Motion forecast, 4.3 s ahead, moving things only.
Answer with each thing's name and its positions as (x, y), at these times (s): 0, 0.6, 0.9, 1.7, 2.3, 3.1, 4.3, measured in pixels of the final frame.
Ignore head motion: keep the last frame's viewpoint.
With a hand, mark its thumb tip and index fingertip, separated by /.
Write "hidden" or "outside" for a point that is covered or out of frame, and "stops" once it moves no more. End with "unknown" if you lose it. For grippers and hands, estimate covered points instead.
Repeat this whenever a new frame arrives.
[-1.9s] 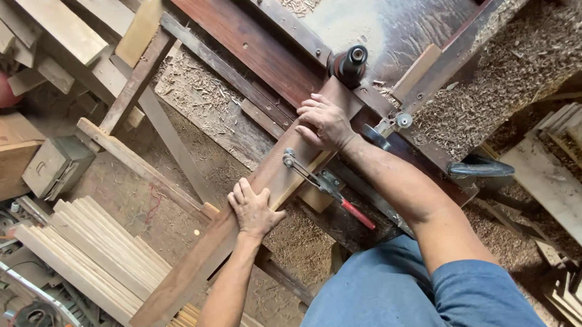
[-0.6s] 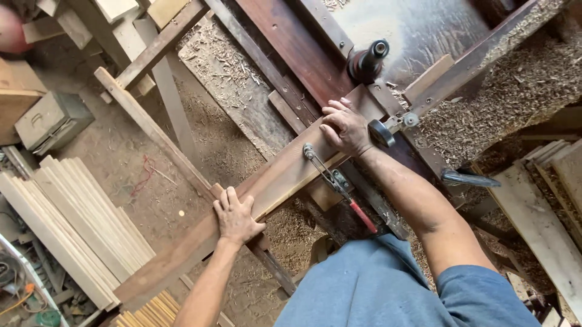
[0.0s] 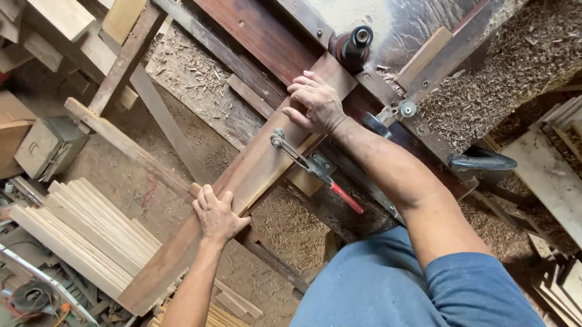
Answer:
long wooden plank: (236, 187) (238, 200) (227, 220) (218, 226) (199, 202) (196, 187) (186, 194)
red-handled toggle clamp: (318, 171) (318, 171) (318, 171) (318, 171) (318, 171) (318, 171) (298, 127)
dark wooden sliding carriage with fence: (261, 194) (276, 199) (281, 203) (269, 211) (250, 191) (242, 180) (271, 234)
left hand: (248, 221)/(229, 199) (260, 220)/(241, 200) (276, 216)/(250, 194) (282, 201)/(261, 188) (262, 182)/(241, 173) (253, 177)/(233, 165) (247, 168)/(228, 149)
right hand: (287, 113)/(295, 104) (302, 115)/(302, 109) (325, 161)/(321, 153) (297, 160)/(295, 148) (258, 124)/(256, 107) (251, 117)/(251, 101) (324, 158)/(327, 167)

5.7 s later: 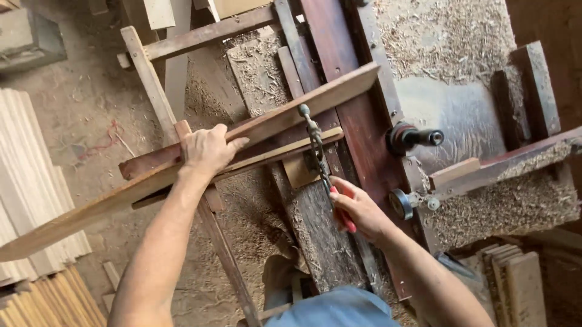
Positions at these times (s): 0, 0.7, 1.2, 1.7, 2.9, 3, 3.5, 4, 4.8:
long wooden plank: (195, 159) outside outside outside outside outside outside (391, 312) (403, 296)
red-handled toggle clamp: (326, 173) (368, 309) (351, 306) stops
left hand: (250, 148)/(224, 143) outside outside outside outside outside outside (381, 227)/(348, 218) (373, 169)/(347, 167)
right hand: (332, 196)/(325, 187) outside/(376, 311) outside outside outside outside outside outside outside

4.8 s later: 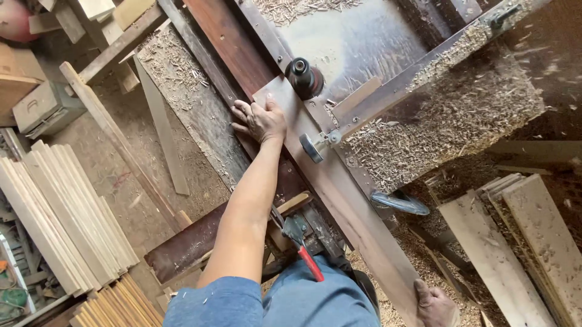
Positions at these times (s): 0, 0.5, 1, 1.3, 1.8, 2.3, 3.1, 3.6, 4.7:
long wooden plank: (348, 207) (327, 176) (331, 171) (335, 193) (307, 157) (286, 108) (266, 73) (266, 86) (253, 60)
left hand: (270, 95)/(255, 105) (240, 55)/(233, 70) (268, 79)/(244, 96) (277, 96)/(248, 110) (248, 62)/(228, 78) (220, 15)/(199, 29) (276, 86)/(256, 101) (274, 102)/(264, 113) (246, 63)/(231, 82)
right hand: (419, 282)/(425, 306) (396, 249)/(404, 272) (399, 241)/(415, 241) outside (424, 299)/(423, 292) (392, 260)/(386, 256) (386, 230)/(372, 239) (374, 238)/(377, 263) (332, 182)/(333, 204)

